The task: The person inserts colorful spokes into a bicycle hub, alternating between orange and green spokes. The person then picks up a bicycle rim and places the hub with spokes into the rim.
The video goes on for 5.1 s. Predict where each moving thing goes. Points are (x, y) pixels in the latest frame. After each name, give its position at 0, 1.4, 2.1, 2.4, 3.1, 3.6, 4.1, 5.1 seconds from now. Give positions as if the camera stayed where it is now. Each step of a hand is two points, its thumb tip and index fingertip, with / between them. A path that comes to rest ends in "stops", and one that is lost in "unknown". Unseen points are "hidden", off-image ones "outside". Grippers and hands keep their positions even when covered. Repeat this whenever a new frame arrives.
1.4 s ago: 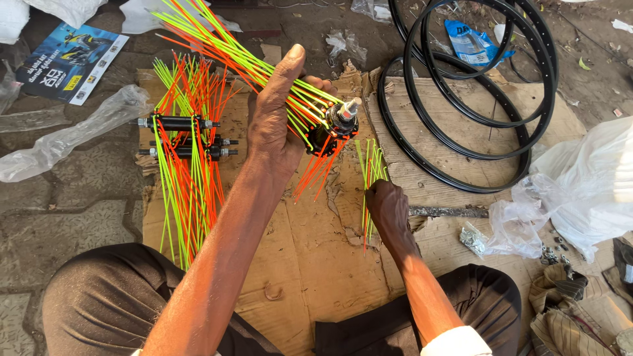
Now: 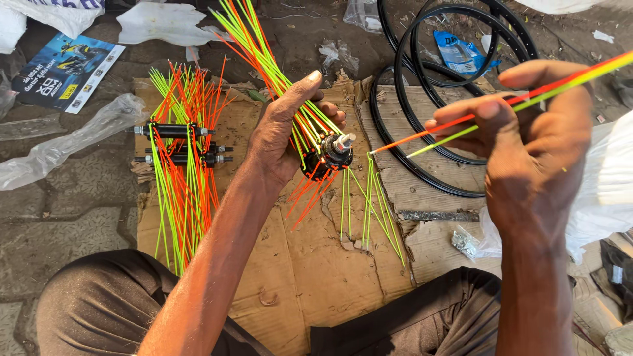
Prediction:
black hub with orange and green spokes: (327, 156) (337, 163) (338, 149) (349, 141) (316, 158) (303, 152) (295, 143) (301, 161)
orange and green spoke pair: (509, 104) (500, 108) (422, 133) hidden hidden hidden hidden hidden
bunch of green spokes: (380, 206) (380, 206) (380, 206) (380, 206) (380, 206) (384, 194) (384, 213) (385, 230)
left hand: (312, 79)/(317, 93) (329, 92)/(328, 100) (320, 77)/(321, 84) (326, 65)/(318, 66) (259, 38)/(269, 50) (279, 71)/(277, 55) (259, 66)/(261, 42) (280, 76)/(293, 82)
right hand: (489, 97)/(511, 79) (469, 106)/(473, 95) (398, 166)/(393, 161) (364, 177)/(362, 166) (365, 230)/(372, 199) (384, 204)/(389, 196) (376, 201)/(391, 191) (386, 212)/(382, 201)

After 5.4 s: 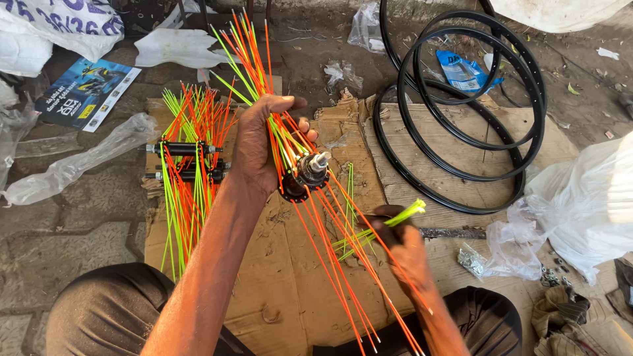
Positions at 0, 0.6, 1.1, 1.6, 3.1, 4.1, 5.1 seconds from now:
black hub with orange and green spokes: (304, 177) (307, 176) (305, 172) (309, 175) (314, 161) (320, 170) (321, 174)
bunch of green spokes: (381, 228) (371, 201) (433, 127) (416, 131) (475, 108) (463, 108) (455, 108)
left hand: (285, 97)/(299, 103) (286, 100)/(300, 105) (283, 96)/(296, 102) (291, 99)/(302, 104) (271, 93)/(276, 97) (287, 98)/(294, 103) (292, 102)/(299, 109)
right hand: (375, 222)/(374, 216) (364, 208)/(349, 192) (403, 138)/(418, 118) (391, 137)/(396, 124) (451, 113)/(466, 83) (429, 123)/(455, 105) (411, 124)/(430, 117)

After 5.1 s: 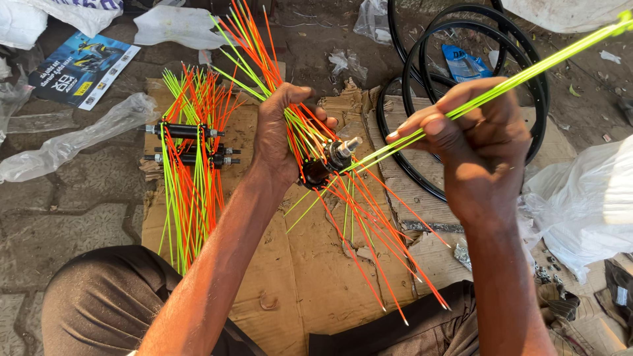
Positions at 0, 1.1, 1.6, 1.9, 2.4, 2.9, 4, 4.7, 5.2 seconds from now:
black hub with orange and green spokes: (326, 164) (333, 149) (317, 128) (314, 127) (306, 121) (319, 128) (331, 145) (324, 140) (328, 149)
bunch of green spokes: (485, 97) (438, 105) hidden hidden hidden hidden hidden hidden hidden
small bunch of green spokes: (348, 208) (348, 208) (348, 208) (359, 182) (423, 205) (514, 159) (452, 129) hidden hidden
single green spoke: hidden hidden hidden hidden (371, 204) (371, 204) (371, 204) (364, 197) (445, 192)
left hand: (301, 89)/(306, 96) (290, 87)/(297, 83) (259, 74)/(266, 72) (257, 74)/(256, 69) (239, 78)/(249, 80) (255, 74)/(268, 77) (281, 86)/(295, 88) (285, 81)/(283, 67) (289, 67)/(292, 65)
right hand: (425, 115)/(446, 109) (390, 125)/(396, 104) (358, 203)/(361, 195) (359, 201)/(367, 195) (413, 203)/(411, 199) (439, 177)/(440, 163) (392, 147)/(406, 137) (363, 209)/(365, 202) (434, 201)/(431, 196)

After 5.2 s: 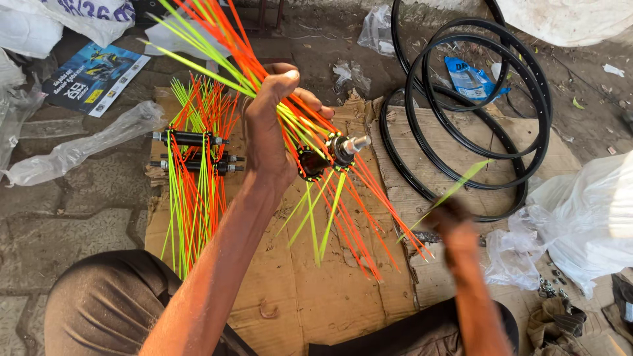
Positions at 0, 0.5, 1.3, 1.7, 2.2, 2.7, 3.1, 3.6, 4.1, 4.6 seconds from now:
black hub with orange and green spokes: (326, 156) (328, 169) (334, 170) (359, 164) (198, 129) (198, 132) (209, 132) (192, 118) (215, 124) (219, 121)
black hub with orange and green spokes: (197, 165) (197, 165) (197, 165) (197, 165) (197, 165) (197, 165) (222, 167) (205, 160) (218, 166) (213, 164)
single green spoke: (445, 198) (486, 148) hidden hidden hidden hidden hidden hidden hidden hidden
small packet of spoke nipples: (472, 264) (472, 264) (472, 264) (472, 264) (472, 264) (472, 264) (472, 264) (474, 262) (463, 263) (453, 261)
left hand: (288, 77)/(291, 74) (296, 85)/(298, 93) (313, 82)/(317, 75) (409, 62)/(395, 42) (208, 73)/(165, 58) (241, 97)/(203, 63) (225, 174)/(213, 119) (208, 172)/(192, 108) (234, 153)/(214, 114) (332, 265)/(319, 231)
right hand: (435, 208)/(432, 202) (432, 154)/(460, 143) (374, 215)/(385, 149) (333, 204)/(320, 173) (200, 237)/(205, 234) (202, 287)/(206, 254) (332, 275)/(330, 264) (478, 250)/(475, 239) (465, 263)/(472, 254) (459, 262)/(463, 253)

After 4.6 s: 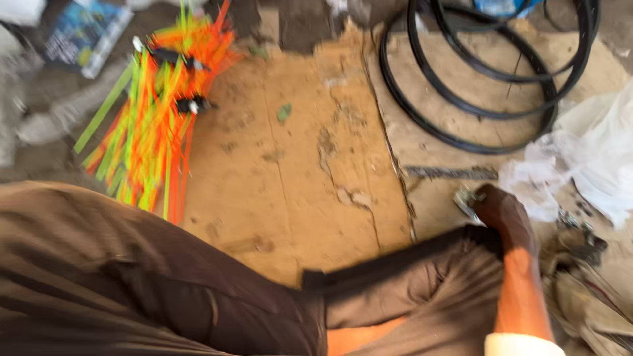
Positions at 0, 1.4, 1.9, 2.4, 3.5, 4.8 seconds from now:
small packet of spoke nipples: (467, 202) (471, 167) (385, 141) (308, 112) (316, 137) (333, 129)
flat metal blade: (450, 173) (450, 173) (450, 173) (476, 164) (347, 144) (332, 135)
left hand: (293, 187)/(282, 154) (327, 277)/(309, 274) (319, 174)/(311, 186) (318, 119)/(315, 112) (316, 130)/(309, 126) (321, 140)/(331, 128)
right hand: (474, 202)/(480, 193) (475, 161)/(477, 155) (396, 149)/(400, 145) (434, 159)/(434, 159) (363, 154)/(360, 146) (342, 145)/(332, 130)

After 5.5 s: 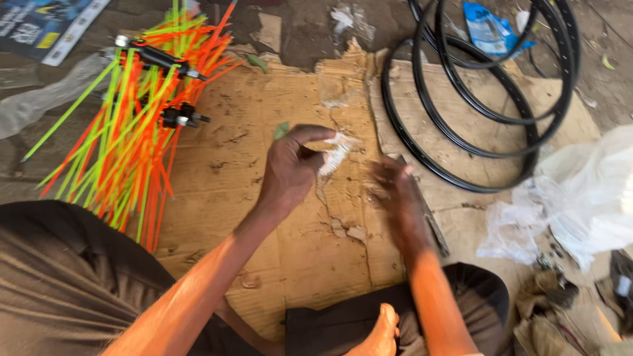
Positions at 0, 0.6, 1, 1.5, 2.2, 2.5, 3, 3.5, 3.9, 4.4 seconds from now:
small packet of spoke nipples: (333, 156) (375, 224) (457, 227) (590, 282) (466, 237) (471, 222) (458, 218) (460, 218) (466, 207) (464, 225)
crumpled clear plastic bag: (512, 227) (512, 227) (512, 227) (556, 246) (553, 242) stops
torn scrap of plastic: hidden (341, 176) (289, 145) (283, 157) (290, 166) (291, 166) (289, 165) (291, 170) (291, 169) (292, 162)
left hand: (319, 156)/(331, 136) (331, 167)/(336, 160) (274, 142)/(276, 135) (271, 151)/(273, 144) (281, 156)/(283, 151) (282, 157)/(284, 152) (281, 157)/(282, 151) (281, 162)/(283, 158) (282, 162)/(284, 157) (282, 154)/(283, 149)
right hand: (408, 172)/(383, 162) (359, 198)/(359, 212) (457, 206)/(445, 208) (610, 272)/(601, 269) (465, 226)/(466, 226) (460, 219)/(466, 220) (476, 220)/(478, 210) (455, 228)/(455, 226) (438, 230)/(436, 220) (478, 205)/(475, 210)

